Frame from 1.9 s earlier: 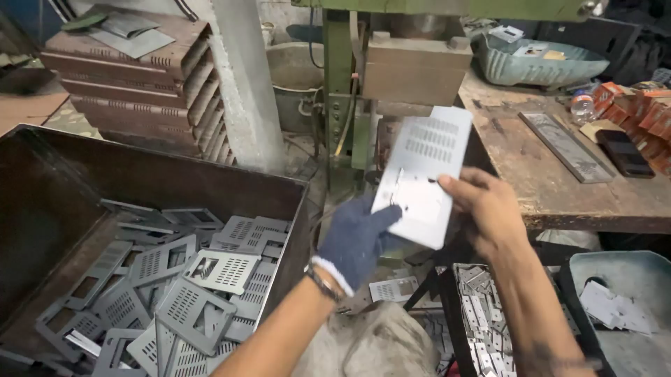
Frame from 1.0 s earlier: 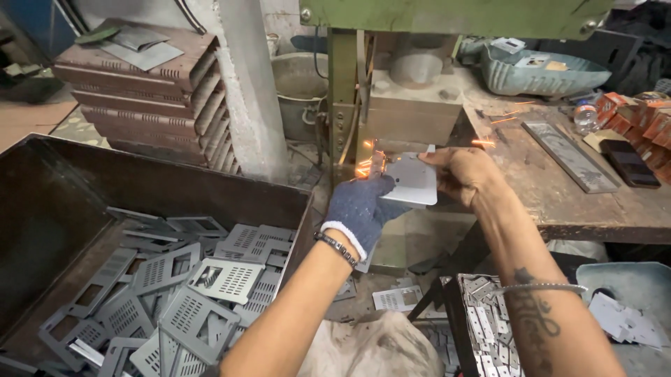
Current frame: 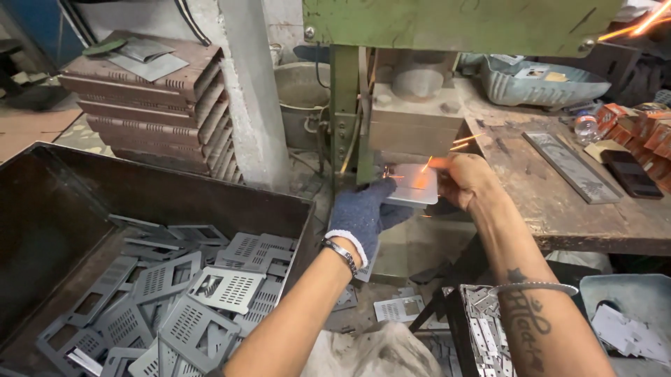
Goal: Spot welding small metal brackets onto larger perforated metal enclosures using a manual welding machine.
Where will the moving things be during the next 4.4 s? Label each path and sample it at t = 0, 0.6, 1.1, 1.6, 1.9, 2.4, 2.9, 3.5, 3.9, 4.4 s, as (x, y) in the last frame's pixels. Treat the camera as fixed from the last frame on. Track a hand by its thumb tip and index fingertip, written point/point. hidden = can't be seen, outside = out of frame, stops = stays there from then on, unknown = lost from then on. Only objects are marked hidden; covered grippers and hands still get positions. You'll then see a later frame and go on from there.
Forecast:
perforated metal panel with cover plate: (409, 178) (405, 166) (407, 176) (416, 164) (441, 170) hidden hidden hidden hidden hidden
perforated metal panel with square window: (226, 289) (226, 289) (226, 289) (226, 289) (226, 289) (226, 289) (208, 305) (114, 261) (122, 312) (317, 260)
small metal hinge bracket: hidden hidden hidden hidden hidden hidden hidden hidden (534, 323) (433, 258)
left hand: (389, 181)/(396, 180) (383, 183)/(385, 181) (384, 183)/(384, 179) (387, 179)/(390, 169) (386, 213)/(390, 196) (254, 259)/(246, 252) (246, 311)/(237, 302) (135, 227)/(143, 211) (237, 239)/(250, 217) (340, 267)/(344, 251)
right hand: (434, 159)/(430, 158) (426, 155)/(424, 160) (438, 156)/(434, 156) (445, 145)/(441, 145) (463, 178)/(461, 175) (601, 342)/(606, 319) (505, 365)/(521, 338) (525, 344)/(522, 328) (547, 327)/(539, 310) (440, 288)/(428, 270)

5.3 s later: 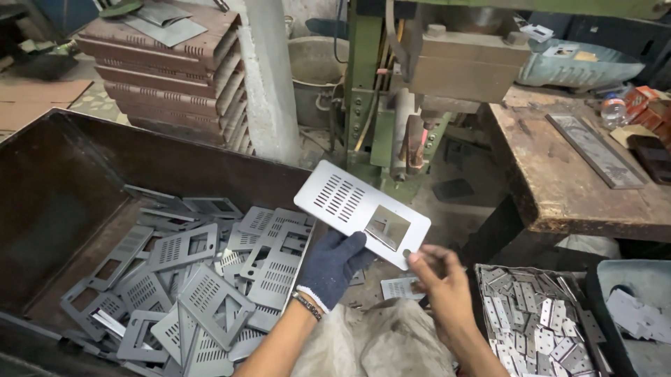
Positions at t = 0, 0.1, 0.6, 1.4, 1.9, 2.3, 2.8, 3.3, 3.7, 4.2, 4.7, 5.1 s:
perforated metal panel with square window: (362, 214) (366, 214) (368, 221) (378, 216) (404, 141) (410, 116) (408, 118) (413, 110) (423, 113) (425, 121) (423, 110) (423, 103)
small metal hinge bracket: (382, 240) (384, 240) (387, 243) (397, 239) (423, 165) (428, 137) (426, 137) (425, 136) (439, 140) (439, 140) stops
left hand: (360, 235)/(365, 224) (361, 237)/(367, 228) (366, 235)/(367, 224) (364, 237)/(368, 229) (385, 158)/(386, 152) (394, 128)/(395, 129) (391, 132)/(392, 137) (381, 130)/(374, 126) (398, 130)/(396, 128) (396, 135)/(394, 136) (397, 133)/(393, 128) (399, 131)/(397, 128)
right hand: (414, 259)/(420, 251) (409, 262)/(404, 258) (411, 263)/(406, 253) (425, 252)/(421, 248) (459, 177)/(459, 181) (460, 147)/(462, 150) (461, 150)/(455, 147) (456, 147)/(461, 151) (471, 152)/(473, 156) (475, 148)/(481, 159) (469, 152)/(476, 160) (461, 154)/(462, 159)

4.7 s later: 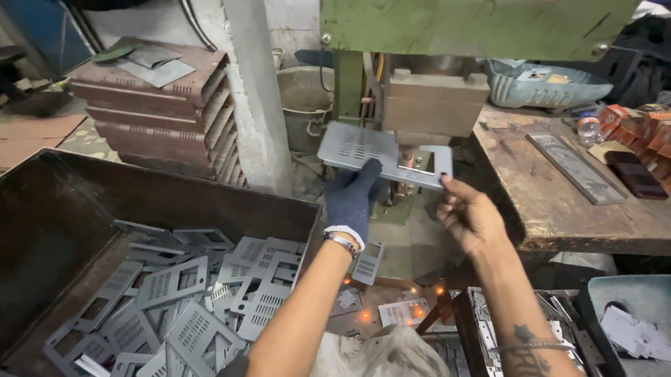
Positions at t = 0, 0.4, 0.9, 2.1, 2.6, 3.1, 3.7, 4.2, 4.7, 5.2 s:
perforated metal panel with square window: (386, 155) (380, 151) (386, 162) (366, 158) (321, 174) (289, 239) (318, 251) (324, 247) (411, 261) (440, 277)
small metal hinge bracket: (416, 171) (413, 171) (412, 168) hidden hidden (332, 233) (366, 252) (368, 251) (393, 295) (418, 296)
left hand: (376, 166)/(372, 161) (377, 164)/(376, 161) (364, 170)/(361, 169) (343, 160)/(348, 157) (302, 192)/(311, 185) (268, 188)/(288, 194) (289, 170)/(310, 211) (316, 191)/(341, 205) (399, 276)/(403, 269) (411, 316)/(418, 293)
right hand: (448, 180)/(455, 187) (441, 182)/(442, 186) (446, 172)/(449, 180) (445, 191)/(436, 199) (490, 253)/(480, 259) (488, 272)/(479, 274) (478, 267)/(468, 269) (432, 300)/(450, 272) (429, 276)/(423, 268) (526, 272)/(514, 272)

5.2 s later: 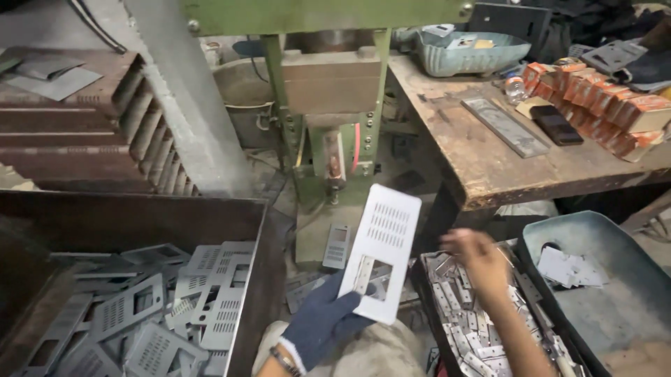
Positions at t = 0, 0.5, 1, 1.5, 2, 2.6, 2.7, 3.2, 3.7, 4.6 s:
perforated metal panel with square window: (381, 252) (365, 278) (356, 265) (368, 246) (356, 247) (358, 249) (358, 250) (357, 251) (355, 252) (356, 260)
small metal hinge bracket: (363, 274) (354, 295) (345, 284) (353, 268) (334, 268) (332, 270) (332, 270) (331, 269) (332, 271) (342, 280)
small square metal cover plate: hidden (563, 260) (586, 265) (379, 270) (356, 272) (355, 277) (355, 278) (354, 277) (356, 278) (556, 270)
left hand: (356, 295)/(363, 271) (349, 322)/(352, 292) (339, 305)/(342, 286) (340, 285)/(348, 265) (331, 290)/(338, 266) (328, 288)/(337, 272) (328, 288)/(336, 272) (327, 287)/(335, 275) (329, 290)/(335, 276) (335, 299)/(337, 279)
right hand: (462, 233)/(453, 235) (544, 264)/(587, 263) (578, 270)/(592, 270) (396, 263)/(398, 254) (366, 268)/(379, 252) (373, 258)/(377, 248) (372, 258)/(375, 250) (372, 256)/(374, 252) (379, 256)/(375, 254) (560, 273)/(576, 271)

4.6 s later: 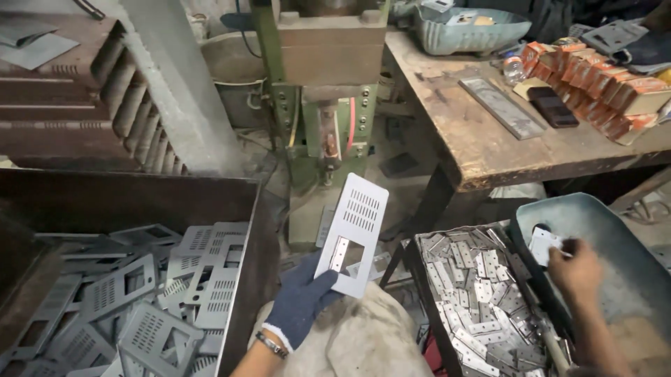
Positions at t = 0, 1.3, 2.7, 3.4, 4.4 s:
perforated metal panel with square window: (352, 235) (364, 231) (351, 220) (351, 219) (359, 215)
small metal hinge bracket: (339, 254) (348, 248) (328, 239) (327, 235) hidden
small square metal cover plate: hidden (466, 205) (348, 249) (348, 244) (354, 240)
left hand: (331, 274)/(333, 254) (338, 266)/(343, 248) (324, 256)/(331, 239) (323, 254)/(330, 241) (333, 251)/(335, 233)
right hand: (550, 249)/(564, 247) (476, 217)/(476, 203) (366, 228)/(370, 221) (365, 225)/(368, 219) (379, 227)/(380, 222)

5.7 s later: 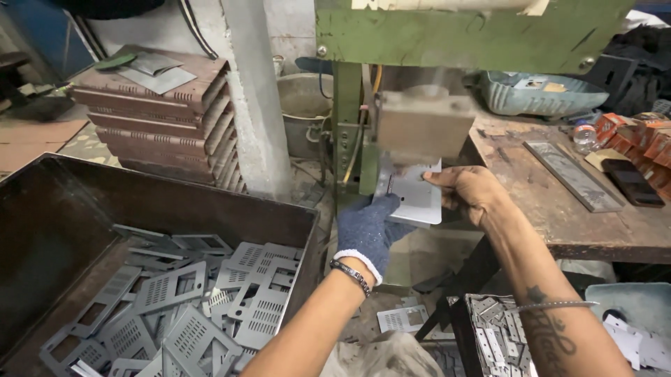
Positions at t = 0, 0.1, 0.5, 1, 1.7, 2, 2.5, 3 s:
left hand: (392, 198)/(395, 193) (393, 197)/(396, 192) (392, 209)/(391, 197) (387, 215)/(385, 196) (391, 205)/(388, 190) (389, 204)/(388, 188) (391, 199)/(390, 183) (390, 199)/(387, 183)
right hand: (429, 174)/(432, 182) (429, 175)/(433, 182) (431, 175)/(433, 178) (431, 174)/(430, 172) (443, 171)/(441, 169) (436, 170)/(434, 170) (435, 166)/(433, 168) (444, 169)/(438, 165)

